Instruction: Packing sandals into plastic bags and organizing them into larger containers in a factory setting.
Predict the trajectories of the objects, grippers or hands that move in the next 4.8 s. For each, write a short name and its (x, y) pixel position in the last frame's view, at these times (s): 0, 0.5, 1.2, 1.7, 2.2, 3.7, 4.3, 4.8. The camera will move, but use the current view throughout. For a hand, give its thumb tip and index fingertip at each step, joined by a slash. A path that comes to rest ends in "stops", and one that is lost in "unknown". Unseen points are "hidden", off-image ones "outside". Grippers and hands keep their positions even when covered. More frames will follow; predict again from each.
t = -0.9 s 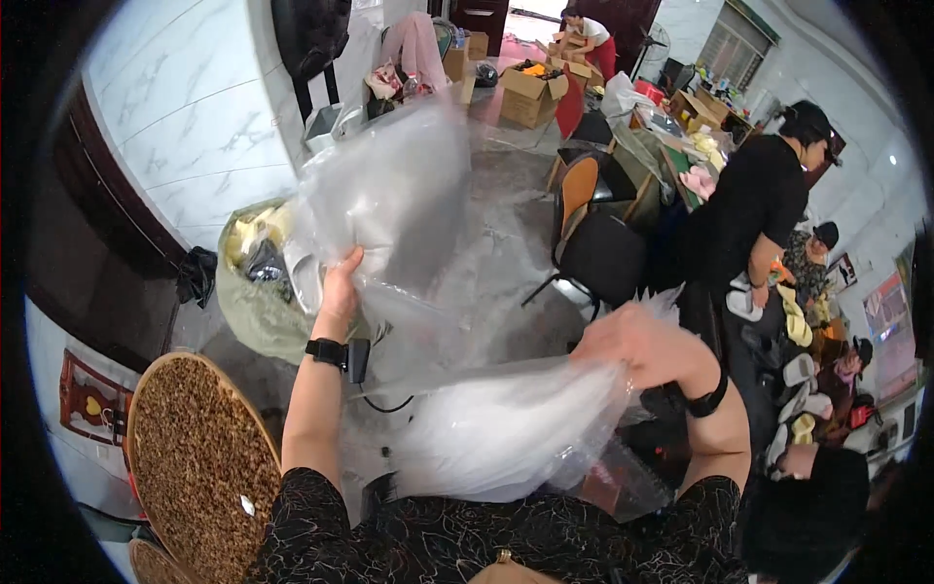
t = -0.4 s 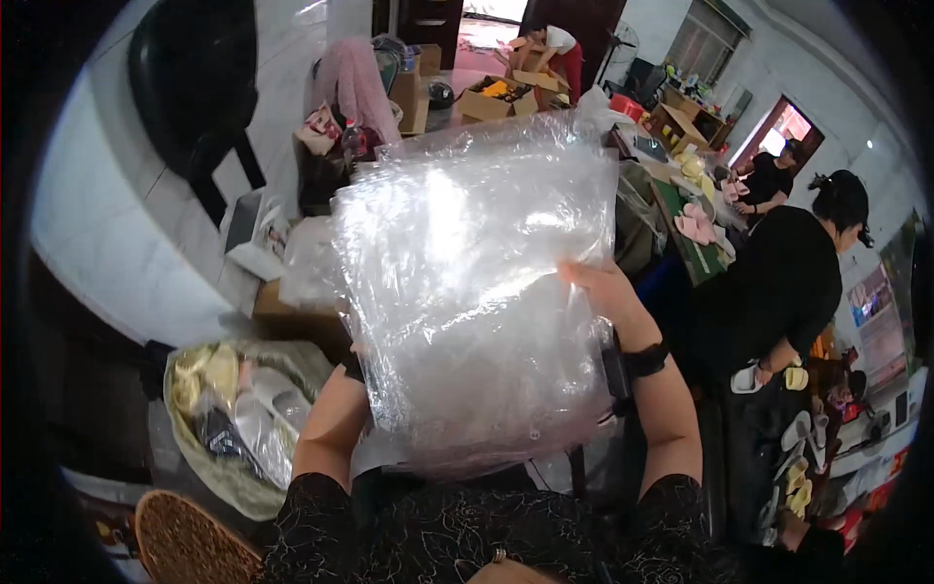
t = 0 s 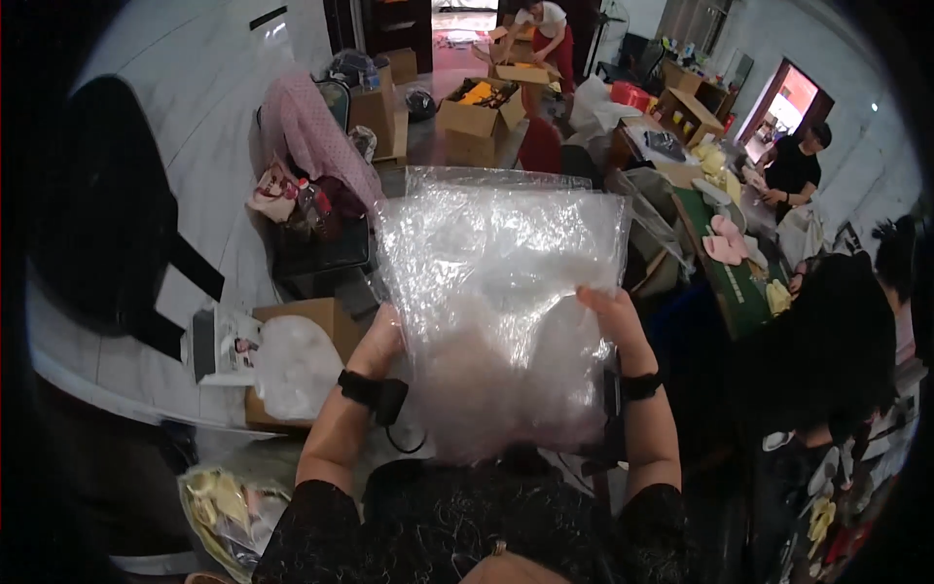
stack of clear plastic bags: (504, 314) (529, 180) (506, 84) (525, 69) (531, 71) (604, 80) (604, 63) (609, 61)
left hand: (418, 304)/(435, 299) (463, 176)/(472, 170) (466, 76)/(473, 78) (506, 41)/(516, 50) (518, 48)/(525, 58) (605, 67)/(604, 71) (588, 45)/(590, 49) (590, 34)/(593, 38)
right hand: (586, 289)/(578, 286) (577, 197)/(573, 193) (546, 90)/(542, 94) (555, 85)/(554, 88) (552, 84)/(551, 87) (615, 94)/(612, 98) (626, 82)/(624, 87) (665, 146)/(667, 152)

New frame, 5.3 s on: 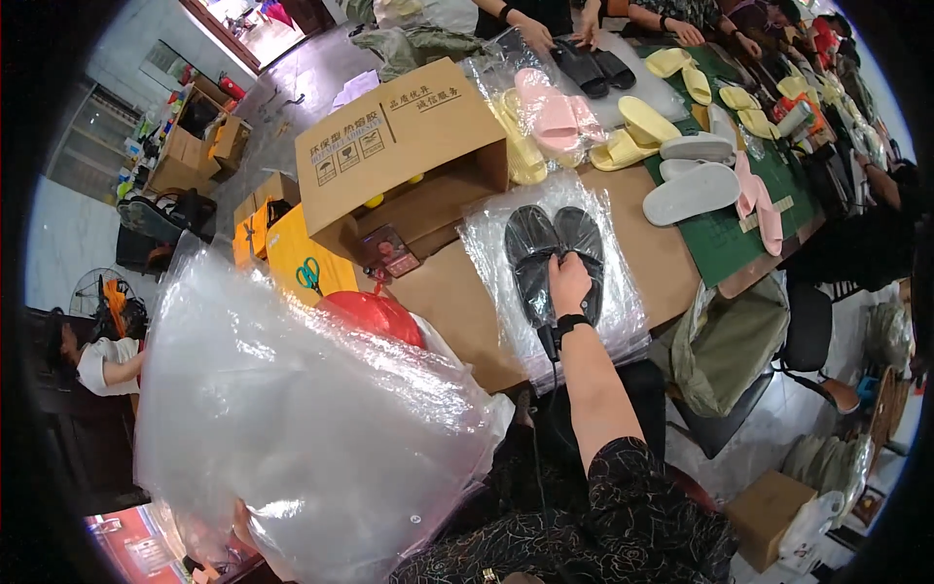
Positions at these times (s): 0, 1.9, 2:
stack of clear plastic bags: (306, 423) (553, 276) (546, 277)
pair of black sandals in a clear bag: (555, 263) (642, 298) (632, 291)
left hand: (261, 549)/(260, 521) (532, 301)/(505, 266) (543, 315)/(522, 277)
right hand: (555, 254)/(565, 263) (652, 308)/(658, 319) (639, 297)/(647, 306)

